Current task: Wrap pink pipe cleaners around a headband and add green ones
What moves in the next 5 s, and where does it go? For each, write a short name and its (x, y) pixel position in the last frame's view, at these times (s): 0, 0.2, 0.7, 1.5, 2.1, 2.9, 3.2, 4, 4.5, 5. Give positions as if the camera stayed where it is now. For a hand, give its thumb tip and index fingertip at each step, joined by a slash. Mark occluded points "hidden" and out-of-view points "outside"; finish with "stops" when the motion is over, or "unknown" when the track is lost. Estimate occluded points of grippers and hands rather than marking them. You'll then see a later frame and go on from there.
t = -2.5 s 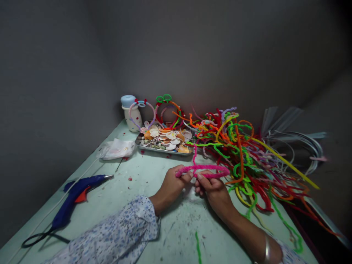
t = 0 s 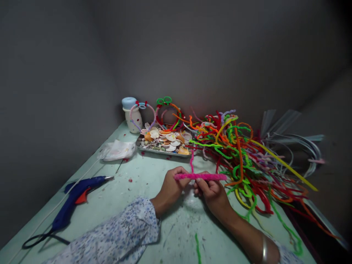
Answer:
pink-wrapped headband: (200, 177) (200, 176) (201, 180) (207, 161) (211, 176) (213, 179) (213, 179) (212, 181) (212, 182) (210, 178)
pink pipe cleaner: (191, 163) (190, 164) (192, 163) (195, 167) (192, 169) (201, 180) (200, 181) (199, 178) (199, 178) (197, 180)
left hand: (191, 178)/(190, 181) (189, 179)/(188, 182) (193, 176)/(190, 181) (195, 180)/(195, 172) (196, 180)/(199, 178) (195, 179)/(197, 177) (192, 178)/(197, 177) (193, 180)/(195, 179) stops
right hand: (196, 178)/(194, 188) (195, 177)/(194, 188) (197, 179)/(195, 183) (203, 173)/(201, 182) (203, 176)/(201, 187) (203, 177)/(200, 181) stops

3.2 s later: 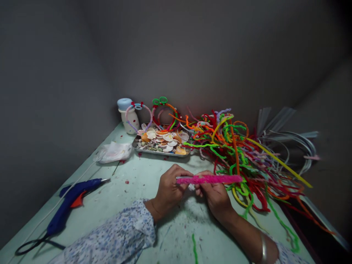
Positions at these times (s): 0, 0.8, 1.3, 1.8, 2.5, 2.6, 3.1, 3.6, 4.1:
pink-wrapped headband: (208, 179) (208, 181) (208, 182) (206, 177) (204, 174) (204, 174) (203, 171) (202, 169) (204, 164)
pink pipe cleaner: (196, 181) (195, 178) (195, 178) (193, 180) (191, 185) (191, 186) (192, 194) (194, 197) (192, 189)
left hand: (188, 179)/(193, 177) (189, 180)/(191, 179) (189, 182)/(190, 181) (192, 180)/(190, 180) (192, 177)/(191, 181) (193, 176)/(191, 181) (195, 175)/(194, 185) (191, 175)/(188, 184) (187, 179)/(191, 172)
right hand: (199, 177)/(196, 179) (199, 176)/(196, 179) (198, 175)/(196, 180) (198, 176)/(195, 181) (197, 174)/(195, 186) stops

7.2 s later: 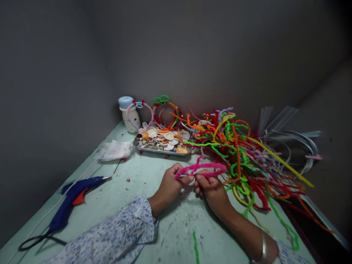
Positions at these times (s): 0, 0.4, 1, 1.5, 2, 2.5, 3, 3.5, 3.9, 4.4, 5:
pink pipe cleaner: (196, 165) (191, 161) (197, 161) (193, 161) (191, 161) (191, 160) (194, 161) (188, 163) (187, 164) (185, 165) (191, 164)
left hand: (195, 177)/(189, 177) (193, 177)/(186, 178) (193, 173)/(190, 177) (191, 174)/(189, 180) (189, 174)/(187, 180) (188, 174)/(188, 179) (192, 175)/(188, 180) stops

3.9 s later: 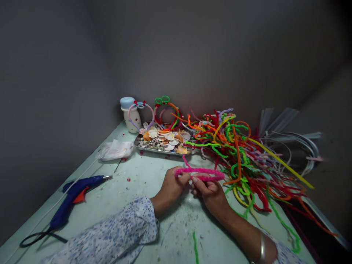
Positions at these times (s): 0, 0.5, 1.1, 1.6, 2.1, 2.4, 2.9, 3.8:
pink-wrapped headband: (200, 175) (200, 174) (203, 164) (205, 168) (207, 170) (207, 171) (208, 175) (206, 175)
pink pipe cleaner: (187, 164) (185, 165) (192, 164) (191, 163) (190, 170) (192, 172) (194, 176) (194, 179)
left hand: (190, 176)/(189, 181) (190, 175)/(188, 180) (192, 176)/(190, 173) (192, 176)/(195, 173) stops
right hand: (193, 176)/(192, 187) (192, 177)/(192, 187) (196, 172)/(196, 183) (198, 172)/(198, 184) (197, 171)/(196, 183) (197, 172)/(196, 184) (198, 174)/(198, 181) (197, 174)/(197, 179)

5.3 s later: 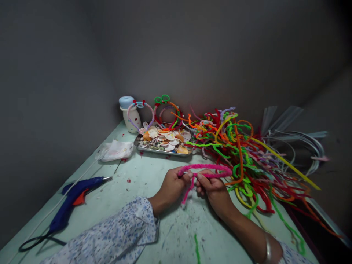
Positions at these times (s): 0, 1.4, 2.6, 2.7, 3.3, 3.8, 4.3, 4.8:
pink pipe cleaner: (189, 190) (190, 190) (191, 189) (191, 189) (192, 189) (192, 185) (191, 176) (185, 171)
left hand: (198, 173)/(197, 181) (194, 174)/(192, 184) (195, 177)/(194, 183) (195, 179)/(196, 182) (193, 178)/(192, 176) (192, 178)/(191, 178) (194, 178)/(187, 179) (196, 178)/(191, 178)

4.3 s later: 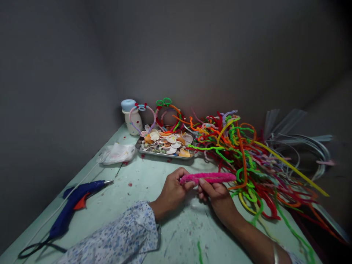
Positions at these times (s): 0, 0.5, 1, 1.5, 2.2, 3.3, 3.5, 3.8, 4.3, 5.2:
pink-wrapped headband: (208, 177) (207, 177) (206, 180) (205, 181) (206, 178) (205, 183) (206, 181) (205, 179) (203, 182) (202, 173)
pink pipe cleaner: (194, 180) (187, 175) (186, 170) (185, 169) (187, 168) (188, 169) (189, 169) (189, 168) (189, 169) (191, 174)

